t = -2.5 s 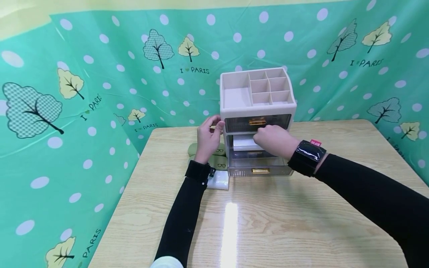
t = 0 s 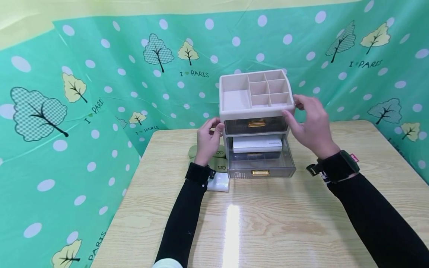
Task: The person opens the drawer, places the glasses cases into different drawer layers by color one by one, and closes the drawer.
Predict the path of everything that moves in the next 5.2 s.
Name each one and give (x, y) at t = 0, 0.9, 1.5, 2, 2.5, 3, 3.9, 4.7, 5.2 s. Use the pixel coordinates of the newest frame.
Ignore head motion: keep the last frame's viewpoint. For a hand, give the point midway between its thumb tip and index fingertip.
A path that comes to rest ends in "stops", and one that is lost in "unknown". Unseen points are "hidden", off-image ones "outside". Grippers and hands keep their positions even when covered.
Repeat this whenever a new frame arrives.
left hand: (221, 122) (219, 122) (221, 121) (220, 130) (215, 162) (214, 183) (212, 185) (210, 188) (204, 184)
right hand: (288, 105) (289, 115) stops

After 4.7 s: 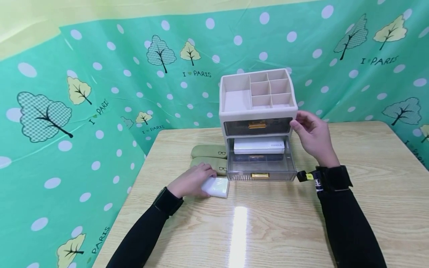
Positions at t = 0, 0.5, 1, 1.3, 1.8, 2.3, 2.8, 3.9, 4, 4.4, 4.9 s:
white glasses case: (208, 186) (204, 182) (196, 175) (193, 169) (199, 162) (212, 156) (229, 152) (260, 154) (261, 155) (266, 156) (264, 157)
left hand: (210, 189) (204, 185) (196, 177) (192, 171) (199, 164) (211, 157) (228, 154) (260, 156) (261, 156) (266, 157) (267, 158)

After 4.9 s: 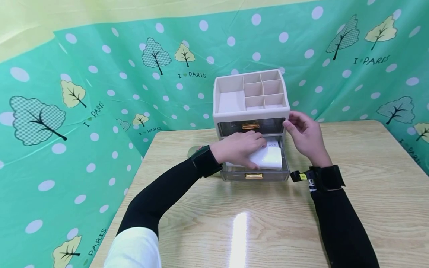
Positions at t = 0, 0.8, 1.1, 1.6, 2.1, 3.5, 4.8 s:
left hand: (261, 158) (260, 162) (259, 163) (259, 164) (261, 159) (260, 183) (256, 175)

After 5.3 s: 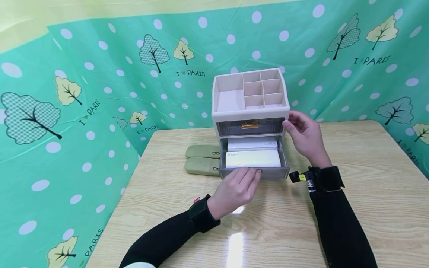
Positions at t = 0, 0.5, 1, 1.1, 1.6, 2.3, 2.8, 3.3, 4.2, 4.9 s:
white glasses case: (253, 159) (252, 155) (252, 151) (252, 151) (251, 147) (251, 143) (251, 141) (251, 140) hidden hidden
translucent drawer with gold handle: (253, 167) (254, 163) (253, 159) (253, 159) (252, 154) (251, 151) (251, 149) (251, 147) (251, 143) (251, 143)
left hand: (255, 174) (253, 168) (253, 164) (253, 163) (252, 159) (252, 153) (252, 151) (252, 148) (252, 142) (252, 141)

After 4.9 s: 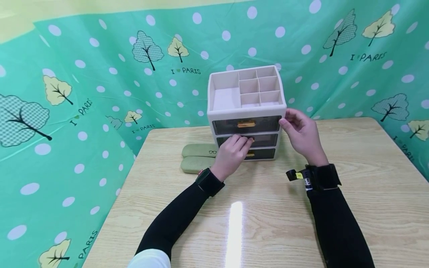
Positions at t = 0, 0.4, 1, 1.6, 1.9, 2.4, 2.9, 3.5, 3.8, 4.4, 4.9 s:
translucent drawer with gold handle: (249, 155) (249, 155) (249, 155) (249, 155) (249, 155) (248, 154) (248, 155) (248, 157) (248, 159) (248, 161) (249, 164)
left hand: (248, 140) (249, 142) (249, 154) (247, 154) (249, 154) (248, 154) (248, 155) (249, 158) (249, 160) (250, 165) (251, 171)

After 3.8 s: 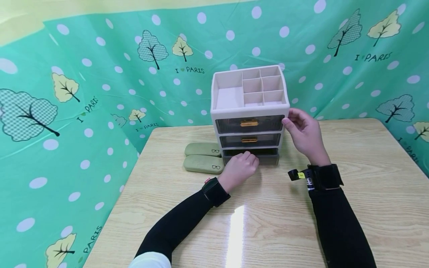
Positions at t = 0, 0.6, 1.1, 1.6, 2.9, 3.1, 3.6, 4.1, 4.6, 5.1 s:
translucent drawer with gold handle: (251, 158) (251, 160) (252, 163) (252, 165) (252, 169) stops
left hand: (252, 159) (253, 164) (253, 170) (252, 173) (253, 182) (253, 184) (253, 185) (255, 186) (242, 172) (218, 160)

